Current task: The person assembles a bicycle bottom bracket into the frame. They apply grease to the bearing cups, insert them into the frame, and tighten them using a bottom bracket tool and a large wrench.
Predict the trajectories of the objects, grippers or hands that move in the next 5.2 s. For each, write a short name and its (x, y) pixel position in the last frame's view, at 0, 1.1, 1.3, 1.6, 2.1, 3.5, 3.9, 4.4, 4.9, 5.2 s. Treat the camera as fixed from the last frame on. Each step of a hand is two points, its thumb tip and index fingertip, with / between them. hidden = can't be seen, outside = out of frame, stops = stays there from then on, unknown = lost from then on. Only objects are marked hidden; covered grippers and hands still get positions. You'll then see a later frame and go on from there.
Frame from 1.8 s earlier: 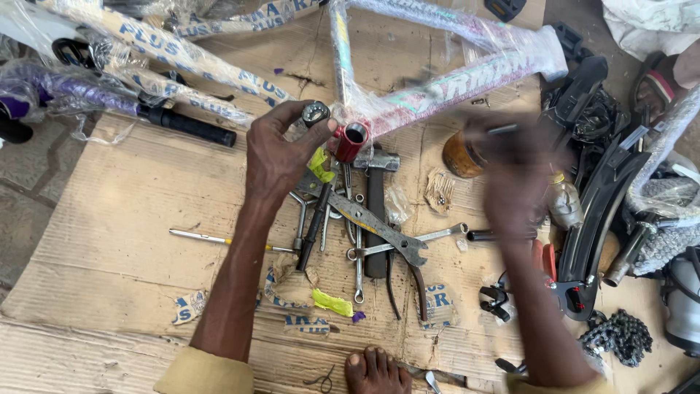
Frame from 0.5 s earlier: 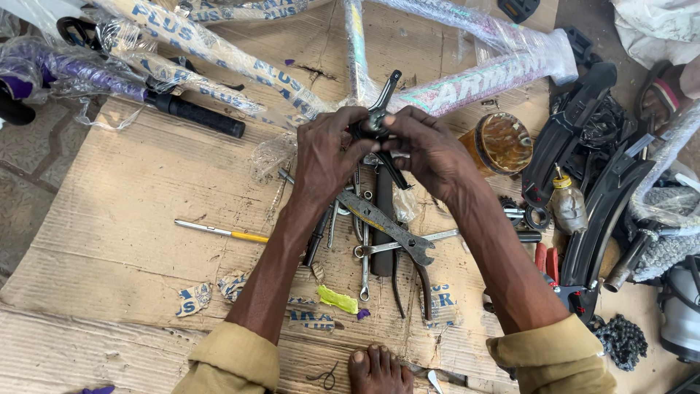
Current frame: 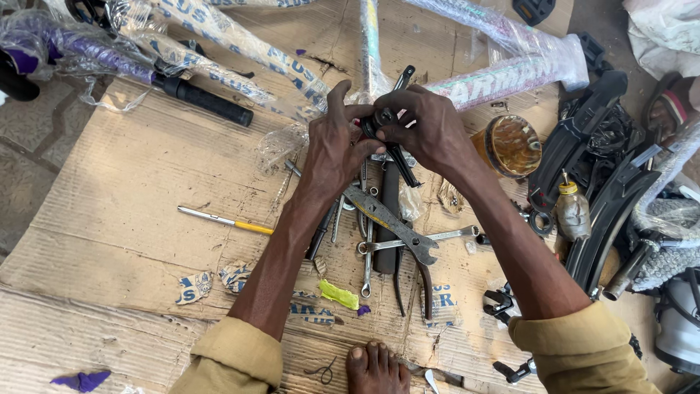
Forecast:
left hand: (389, 148)/(348, 82) (372, 141)/(337, 71) (370, 140)/(334, 70) (371, 142)/(329, 68) (369, 140)/(331, 68) (385, 88)/(394, 55) (387, 85)/(393, 52) (387, 84)/(391, 53) (388, 84)/(391, 55) (391, 76)/(391, 54)
right hand: (380, 131)/(381, 108) (377, 127)/(382, 117) (380, 131)/(371, 118) (386, 135)/(366, 123) (371, 137)/(362, 118) (379, 125)/(380, 110) (379, 127)/(370, 109) (381, 129)/(368, 113) (377, 125)/(374, 106) (378, 124)/(377, 112)

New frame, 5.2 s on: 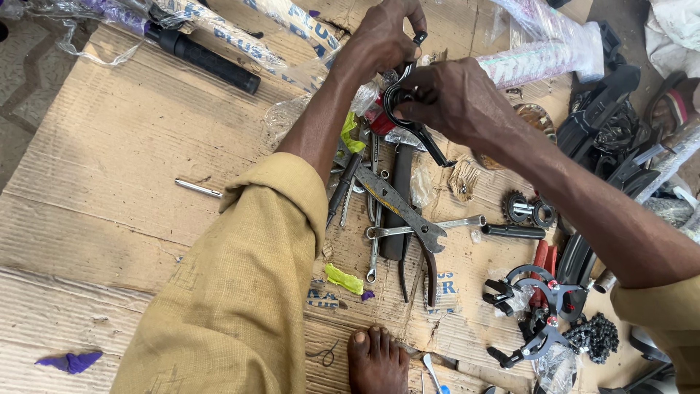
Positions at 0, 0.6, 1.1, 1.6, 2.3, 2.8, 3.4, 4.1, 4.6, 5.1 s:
left hand: (417, 52)/(420, 27) (415, 53)/(419, 28) (417, 51)/(419, 27) (419, 53)/(419, 28) (416, 48)/(416, 28) (418, 48)/(418, 27) (422, 48)/(423, 27) (409, 46)/(419, 26) (416, 13)/(414, 26) outside/(427, 7)

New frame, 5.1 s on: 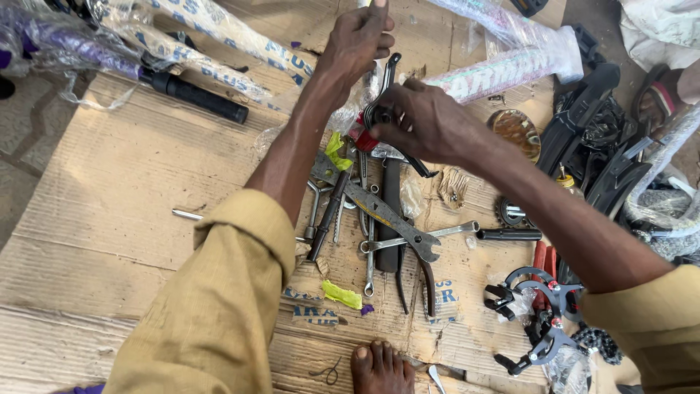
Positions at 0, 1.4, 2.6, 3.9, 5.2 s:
black two-armed metal bracket: (385, 118) (408, 143) (414, 164) (408, 148) (388, 117)
large flat double-ended wrench: outside outside outside (646, 392) (394, 217)
amber jar of grease: (512, 137) (522, 126) stops
left hand: (381, 5)/(391, 30) (401, 129)/(364, 110) (419, 140)/(399, 118) (415, 126)/(382, 116) (384, 97)/(381, 81)
right hand: (384, 125)/(389, 109) (501, 155)/(558, 96) outside/(383, 382) (666, 390)/(602, 369) (391, 172)/(389, 167)

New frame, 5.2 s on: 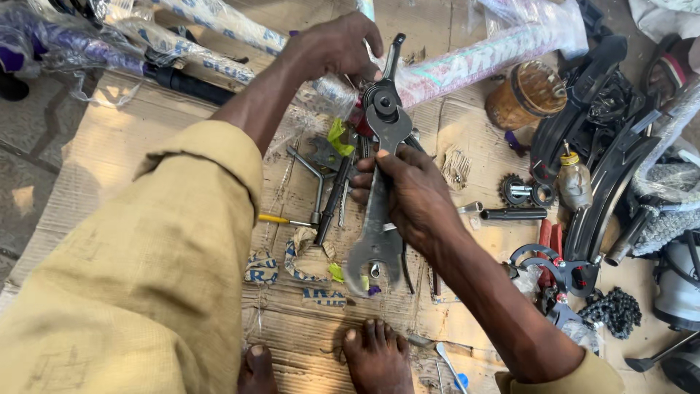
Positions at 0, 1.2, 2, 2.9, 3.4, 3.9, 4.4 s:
black two-armed metal bracket: (384, 98) (381, 100) (388, 104) (388, 108) (399, 126) (405, 109) (405, 101)
large flat double-ended wrench: (380, 197) (351, 167) (422, 166) (410, 15) (505, 154) (483, 209) (449, 208)
left hand: (379, 77)/(375, 61) (377, 79)/(383, 65) (382, 77)/(392, 58) outside/(385, 39) (401, 114)/(372, 91) (409, 111)/(371, 96) (406, 109)/(364, 109)
right hand: (385, 153)/(385, 149) (374, 136)/(367, 141) (410, 145)/(409, 152) (419, 30)/(421, 22) (493, 129)/(482, 138) (475, 181)/(459, 173) (437, 191)/(437, 172)

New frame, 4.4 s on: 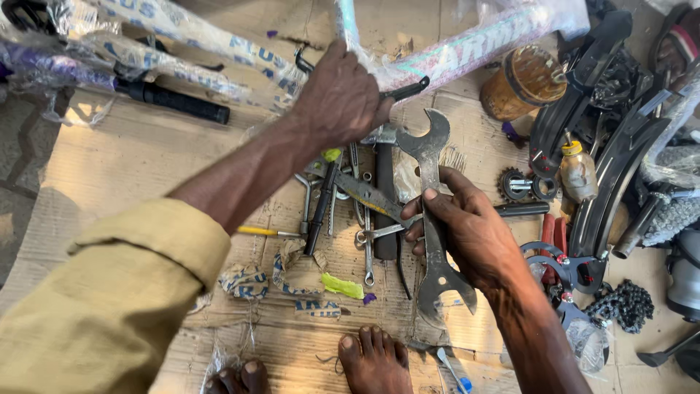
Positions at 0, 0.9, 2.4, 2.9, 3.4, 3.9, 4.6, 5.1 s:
large flat double-ended wrench: (433, 217) (436, 208) (424, 221) (427, 220) (425, 218) (422, 222) stops
left hand: (392, 104)/(349, 107) (395, 93)/(354, 98) (399, 103)/(352, 91) (402, 96)/(353, 83) (391, 102)/(344, 110) (391, 109)/(342, 108) (389, 91)/(347, 99) (385, 105)/(347, 103)
right hand: (428, 191)/(429, 169) (430, 189)/(427, 164) (420, 199)/(417, 176) (421, 199)/(420, 177) (417, 197)/(411, 177) (413, 200)/(407, 182) (413, 203)/(408, 185) (410, 202)/(403, 186)

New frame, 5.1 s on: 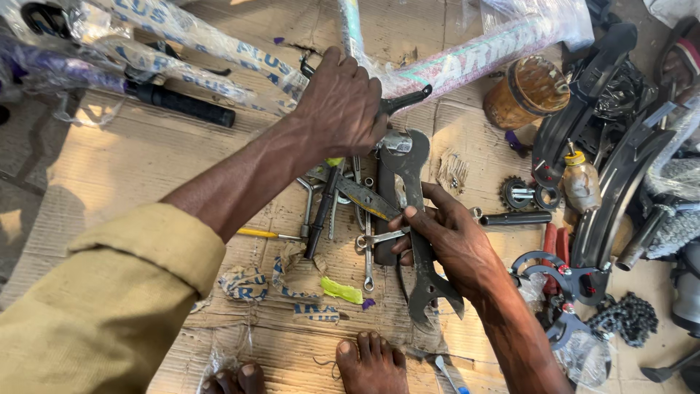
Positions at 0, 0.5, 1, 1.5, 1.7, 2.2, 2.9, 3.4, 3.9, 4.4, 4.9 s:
black two-armed metal bracket: (392, 105) (371, 110) (363, 107) (366, 104) (369, 109) (370, 82) (369, 112) (369, 108) (375, 120) (367, 111) (366, 109)
round black bearing cup: hidden (369, 111) (358, 104) (352, 96) (345, 99) (338, 85) (338, 85) (353, 97) (365, 109) stops
large flat double-ended wrench: (418, 228) (413, 220) (432, 175) (441, 122) (430, 78) (479, 126) (466, 165) (444, 160) (393, 47) (416, 203) (323, 196)
left hand: (387, 113)/(350, 110) (352, 67)/(316, 49) (329, 43)/(316, 46) (313, 55)/(330, 42) (315, 60)/(331, 53) (326, 47)/(327, 37) (309, 74)/(364, 47) (323, 74)/(364, 64) (326, 75)/(343, 76) (327, 78)/(366, 65) (350, 91)/(363, 74)
right hand: (409, 207)/(403, 191) (411, 195)/(401, 180) (418, 162)/(411, 170) (430, 135)/(432, 135) (408, 189)/(410, 180) (350, 343)/(350, 328) (347, 352)/(351, 340) (348, 349)/(352, 338) (350, 355)/(353, 339) (413, 203)/(409, 205) (337, 163)/(334, 172)

